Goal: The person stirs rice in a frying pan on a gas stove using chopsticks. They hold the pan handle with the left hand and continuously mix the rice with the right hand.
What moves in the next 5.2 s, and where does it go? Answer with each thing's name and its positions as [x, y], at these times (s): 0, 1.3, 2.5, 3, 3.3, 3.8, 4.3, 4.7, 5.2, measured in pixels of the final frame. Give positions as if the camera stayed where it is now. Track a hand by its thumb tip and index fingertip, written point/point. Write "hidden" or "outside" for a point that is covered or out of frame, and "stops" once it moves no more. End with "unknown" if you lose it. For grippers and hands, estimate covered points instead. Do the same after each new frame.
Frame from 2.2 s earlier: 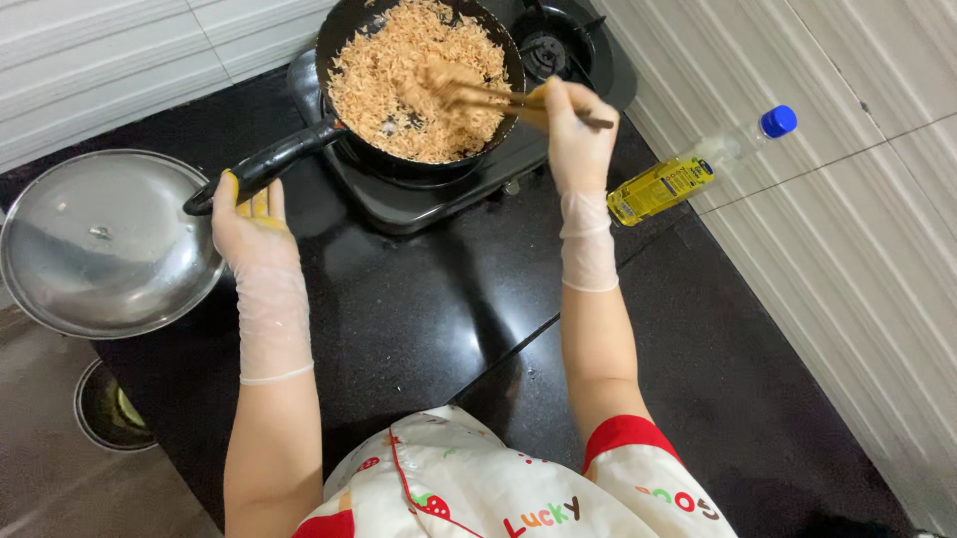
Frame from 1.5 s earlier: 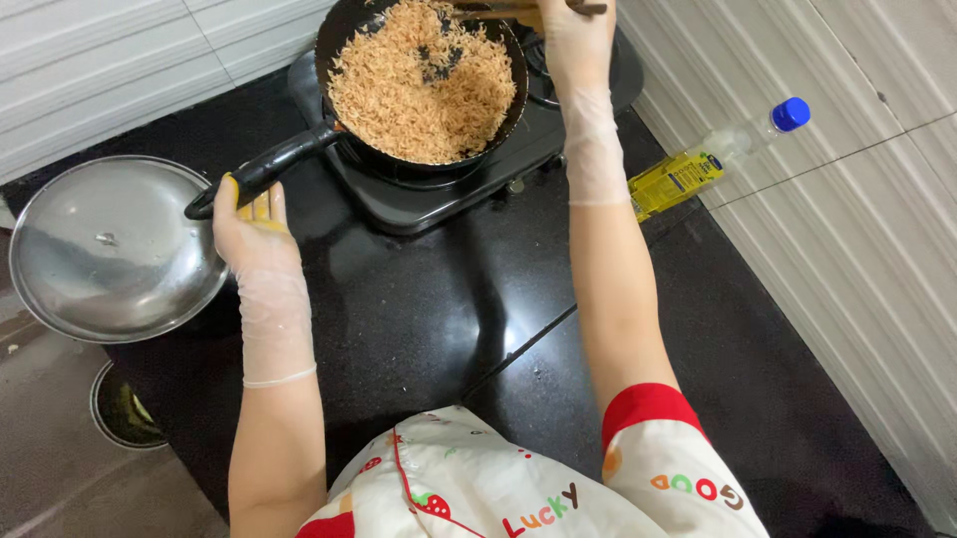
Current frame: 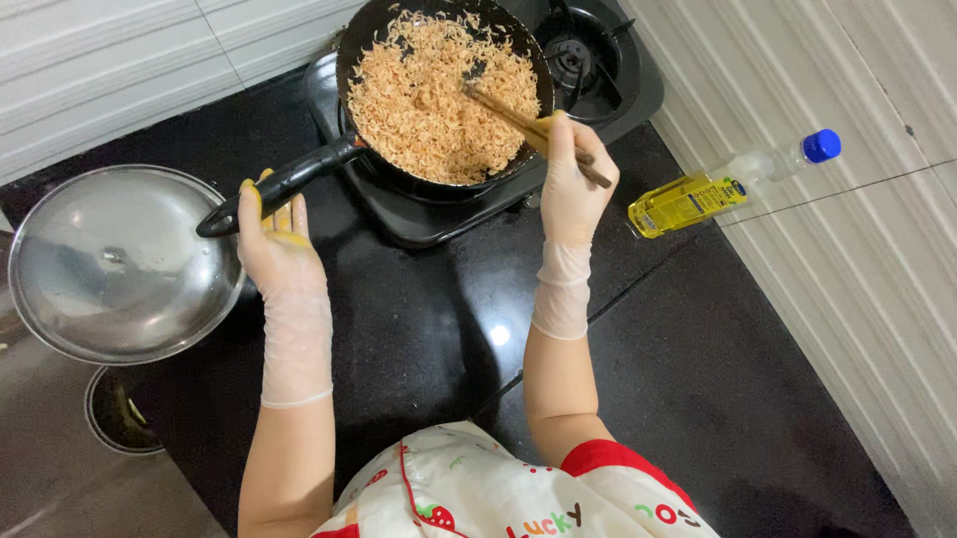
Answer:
pair of wooden chopsticks: [535, 133] [486, 149] [460, 149] [529, 149] [557, 84] [520, 130] [497, 83] [466, 104] [504, 119]
left hand: [244, 194]/[248, 177] [268, 190]/[282, 178] [276, 164]/[279, 147] [308, 191]/[284, 161] [285, 198]/[257, 170] [279, 200]/[250, 174] [270, 198]/[230, 172] [224, 189]/[232, 184] [229, 196]/[235, 193]
right hand: [556, 123]/[545, 120] [517, 144]/[522, 128] [484, 155]/[485, 143] [551, 135]/[550, 122] [579, 76]/[577, 70] [530, 131]/[531, 116] [500, 78]/[501, 66] [464, 92]/[469, 84] [514, 87]/[512, 85]

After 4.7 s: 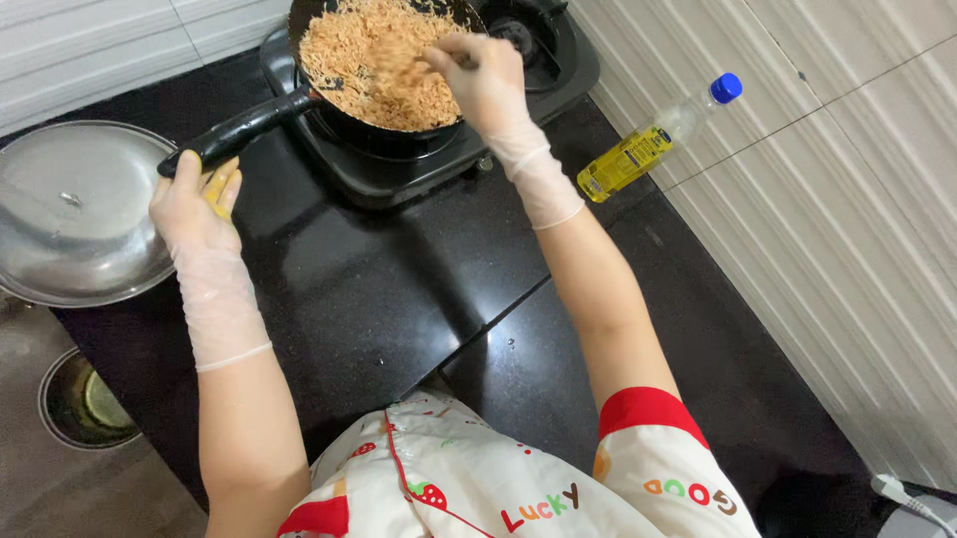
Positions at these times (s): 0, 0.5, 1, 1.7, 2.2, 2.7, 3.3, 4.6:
pair of wooden chopsticks: [434, 63] [471, 77] [468, 17] [460, 85] [463, 65] [447, 95] [447, 90] [446, 124]
right hand: [431, 50]/[435, 43] [480, 44]/[478, 44] [461, 11]/[465, 14] [460, 66]/[461, 69] [468, 53]/[467, 45] [442, 104]/[439, 85] [447, 96]/[444, 82] [447, 133]/[446, 121]

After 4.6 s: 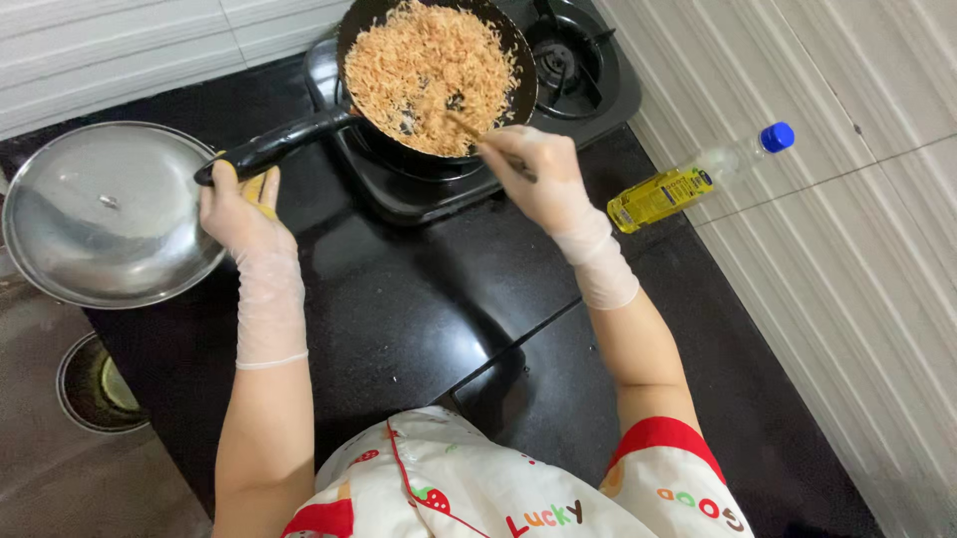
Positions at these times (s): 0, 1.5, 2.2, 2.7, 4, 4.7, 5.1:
pair of wooden chopsticks: [486, 142] [481, 117] [549, 57] [502, 97] [401, 86] [424, 129] [525, 62]
right hand: [486, 151]/[486, 140] [467, 118]/[468, 111] [556, 53]/[560, 45] [517, 83]/[509, 81] [393, 113]/[392, 97] [417, 146]/[417, 131] [520, 53]/[523, 43]

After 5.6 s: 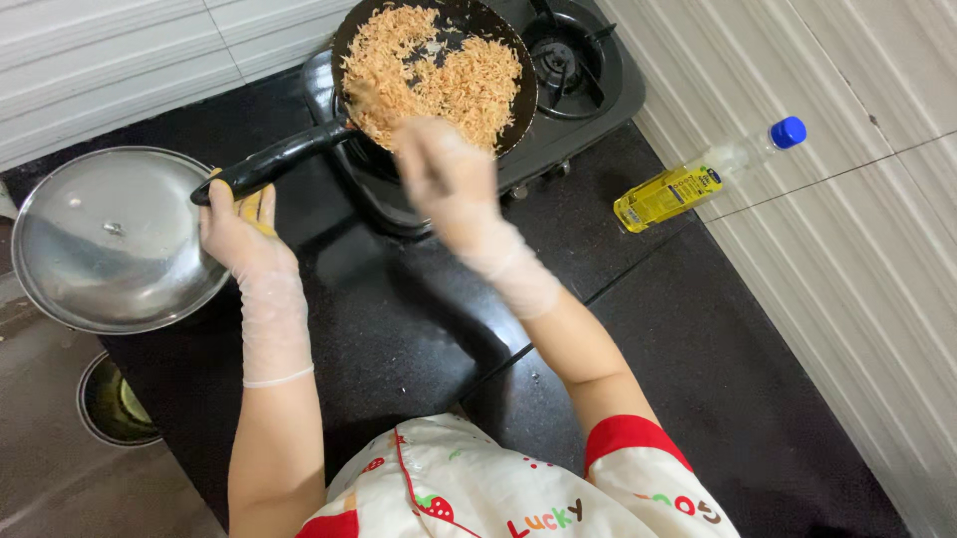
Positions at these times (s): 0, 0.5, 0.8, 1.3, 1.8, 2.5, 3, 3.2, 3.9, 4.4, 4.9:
pair of wooden chopsticks: [396, 127] [451, 74] [454, 131] [531, 74] [442, 135] [468, 99] [508, 115] [519, 84] [483, 82] [481, 101] [470, 105]
right hand: [397, 140]/[402, 124] [439, 85]/[442, 87] [456, 127]/[451, 123] [532, 70]/[536, 64] [446, 137]/[442, 127] [464, 101]/[464, 86] [514, 102]/[513, 95] [523, 65]/[527, 60] [482, 72]/[489, 68] [475, 77]/[480, 75] [466, 104]/[466, 93]

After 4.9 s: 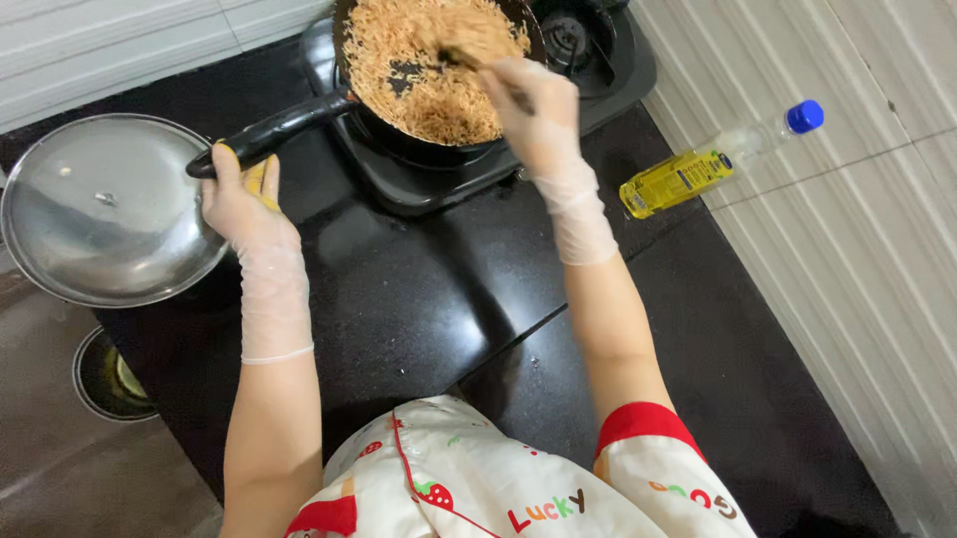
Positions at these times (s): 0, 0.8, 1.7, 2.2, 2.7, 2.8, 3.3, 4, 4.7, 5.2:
pair of wooden chopsticks: [487, 76] [514, 116] [541, 88] [555, 72] [497, 114] [488, 114] [513, 117] [546, 112] [466, 112] [509, 48]
right hand: [483, 75]/[483, 63] [522, 100]/[520, 88] unknown

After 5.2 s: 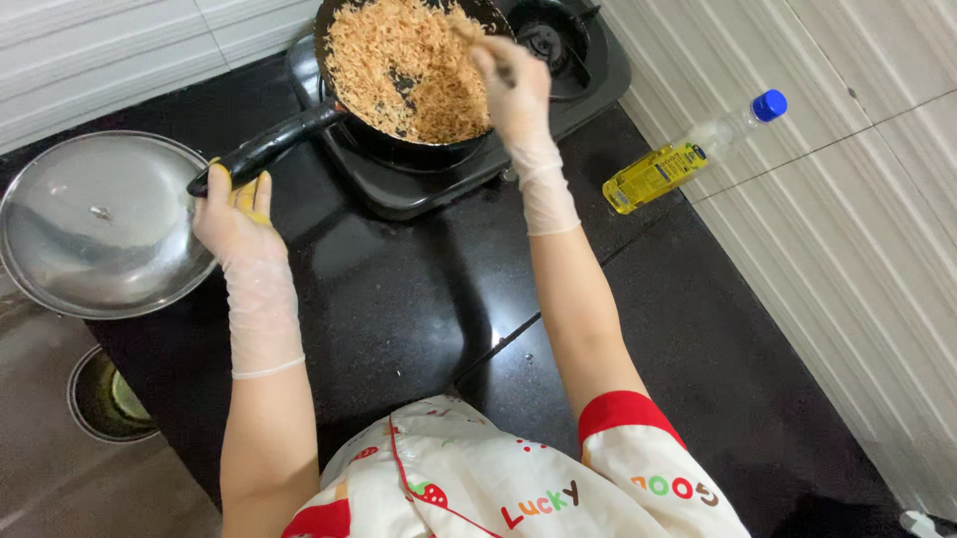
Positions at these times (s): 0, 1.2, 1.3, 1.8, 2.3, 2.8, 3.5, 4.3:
pair of wooden chopsticks: [484, 52] [478, 58] [497, 36] [421, 112] [469, 112] [488, 102] [481, 91] [448, 115]
right hand: [472, 51]/[471, 41] [474, 43]/[476, 39] [489, 24]/[495, 23] [414, 101]/[411, 102] [458, 114]/[457, 103] [482, 94]/[476, 89] [482, 88]/[479, 80] [461, 106]/[457, 96]

